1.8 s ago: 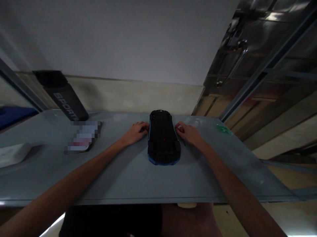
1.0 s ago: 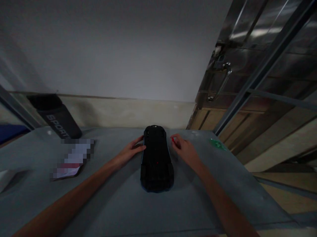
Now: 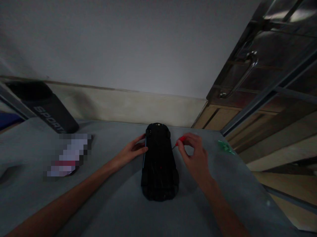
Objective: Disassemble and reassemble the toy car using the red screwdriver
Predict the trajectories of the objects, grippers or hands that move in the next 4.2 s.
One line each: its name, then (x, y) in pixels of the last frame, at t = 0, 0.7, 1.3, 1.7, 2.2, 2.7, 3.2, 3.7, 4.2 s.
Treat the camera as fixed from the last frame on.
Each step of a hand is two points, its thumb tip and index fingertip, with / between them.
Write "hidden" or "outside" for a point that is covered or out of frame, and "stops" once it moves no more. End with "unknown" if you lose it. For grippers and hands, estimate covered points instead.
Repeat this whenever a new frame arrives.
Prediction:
red screwdriver: (180, 141) (173, 137) (176, 140) stops
right hand: (179, 141)/(180, 139) (168, 135)/(173, 142) (173, 142)/(171, 141) (173, 143)/(171, 142) (173, 140)/(170, 141) (174, 146)/(169, 142) (173, 143)/(170, 142) (173, 136)/(174, 140) (173, 141)/(171, 141)

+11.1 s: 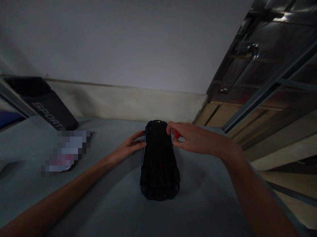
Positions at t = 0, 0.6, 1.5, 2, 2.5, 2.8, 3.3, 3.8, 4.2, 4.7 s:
red screwdriver: (176, 135) (176, 133) (155, 137) (146, 136) stops
right hand: (175, 142)/(170, 138) (175, 137)/(173, 138) (148, 139)/(149, 142) (142, 135)/(141, 135) (143, 134)/(140, 136) (143, 134)/(140, 134) (142, 135)/(141, 136) (143, 134)/(139, 133) (137, 134)/(140, 132) (141, 135)/(137, 131)

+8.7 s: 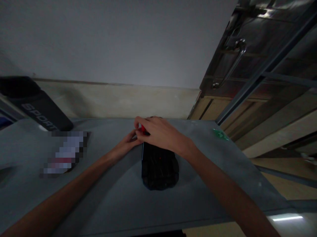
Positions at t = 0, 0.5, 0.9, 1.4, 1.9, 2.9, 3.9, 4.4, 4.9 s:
red screwdriver: (143, 130) (143, 129) (153, 118) (181, 139) stops
right hand: (139, 132)/(135, 130) (138, 130)/(135, 128) (153, 119)/(149, 116) (180, 139)/(178, 137) (180, 128)/(179, 131) (175, 130)/(174, 130) (159, 115)/(156, 116) (164, 112)/(158, 117) (163, 112)/(157, 114)

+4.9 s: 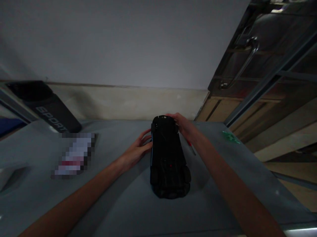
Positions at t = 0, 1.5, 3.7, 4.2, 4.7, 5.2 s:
black toy car chassis: (168, 155) (209, 153) hidden (203, 152) stops
right hand: (170, 113)/(164, 115) (211, 141)/(202, 140) unknown

